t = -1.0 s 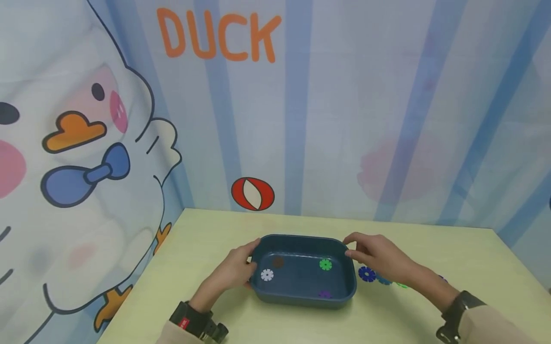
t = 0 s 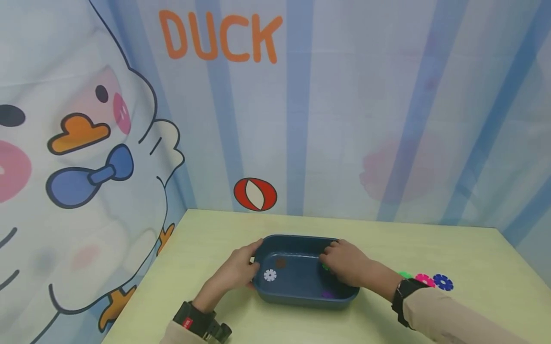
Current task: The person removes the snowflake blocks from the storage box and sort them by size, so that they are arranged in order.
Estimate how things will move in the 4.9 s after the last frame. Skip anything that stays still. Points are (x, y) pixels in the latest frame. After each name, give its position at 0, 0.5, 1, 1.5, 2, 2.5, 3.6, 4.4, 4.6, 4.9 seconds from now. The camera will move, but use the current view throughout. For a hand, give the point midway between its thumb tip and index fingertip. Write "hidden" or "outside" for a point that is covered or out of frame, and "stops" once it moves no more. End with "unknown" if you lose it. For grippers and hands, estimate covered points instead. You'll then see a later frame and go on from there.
green snowflake block: (325, 267) (325, 264) (325, 262) (325, 259) (344, 251) (357, 250) (388, 254) (393, 256) stops
right hand: (324, 258) (327, 258) (325, 258) (319, 253) (333, 245) (345, 244) (374, 248) stops

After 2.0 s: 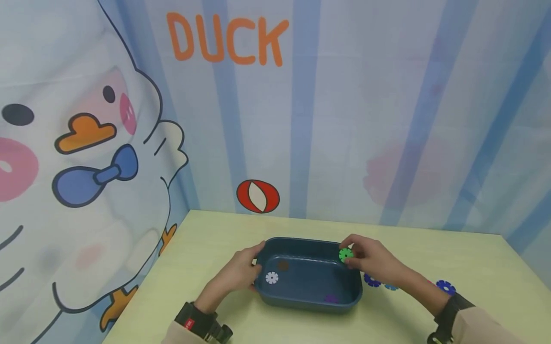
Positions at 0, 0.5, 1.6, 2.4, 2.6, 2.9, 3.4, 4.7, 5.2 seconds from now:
green snowflake block: (346, 255) (359, 254) (391, 259) (396, 261) (396, 261) (394, 263) (394, 264) (422, 269) (439, 273)
right hand: (335, 248) (348, 248) (376, 252) (382, 253) (381, 253) (379, 255) (379, 255) (407, 260) (425, 261)

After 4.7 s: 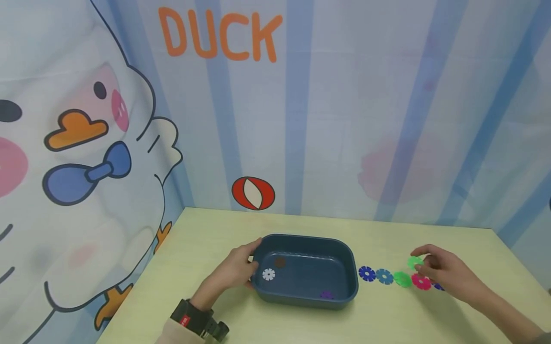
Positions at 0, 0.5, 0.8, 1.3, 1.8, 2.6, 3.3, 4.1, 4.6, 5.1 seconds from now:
green snowflake block: (415, 263) (432, 267) (448, 274) (458, 281) hidden hidden (455, 283) stops
purple snowflake block: (326, 294) (326, 294) (326, 294) (326, 294) (326, 294) (326, 294) (326, 294) (324, 283) (323, 276) (341, 265)
right hand: (401, 255) (418, 256) (433, 263) (441, 271) unknown

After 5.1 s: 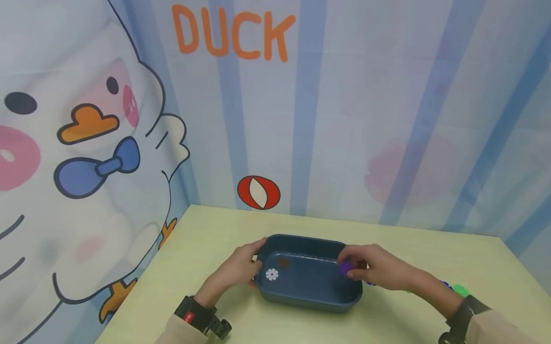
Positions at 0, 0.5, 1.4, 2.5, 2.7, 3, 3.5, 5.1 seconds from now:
purple snowflake block: (346, 268) (365, 268) (387, 271) (403, 269) (410, 270) (425, 271) (450, 276) (476, 294)
right hand: (337, 263) (354, 261) (373, 263) (388, 262) (394, 263) (408, 263) (431, 267) (451, 272)

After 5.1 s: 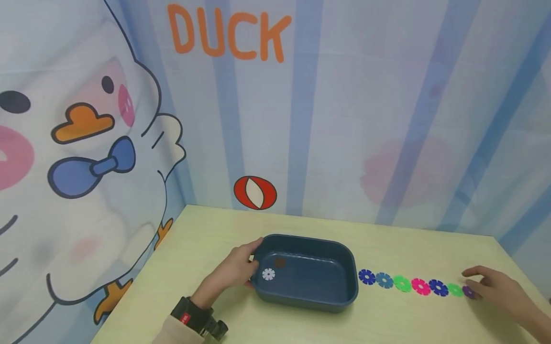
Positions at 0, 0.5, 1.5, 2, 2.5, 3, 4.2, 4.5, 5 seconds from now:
brown snowflake block: (280, 263) (280, 263) (280, 263) (280, 263) (280, 263) (281, 261) (315, 260) (333, 255) (362, 259)
right hand: (445, 270) (392, 252) (321, 247) (300, 253) (285, 256) (278, 255) (305, 258) (324, 250) (350, 253)

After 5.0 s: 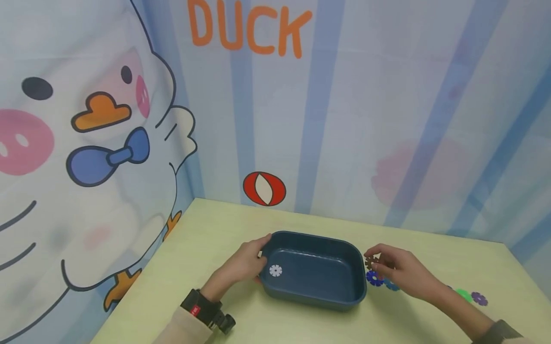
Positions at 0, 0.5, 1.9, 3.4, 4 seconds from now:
brown snowflake block: (371, 261) (383, 267) (438, 272) (457, 281) (457, 280)
right hand: (359, 255) (370, 258) (421, 262) (440, 270) (440, 269)

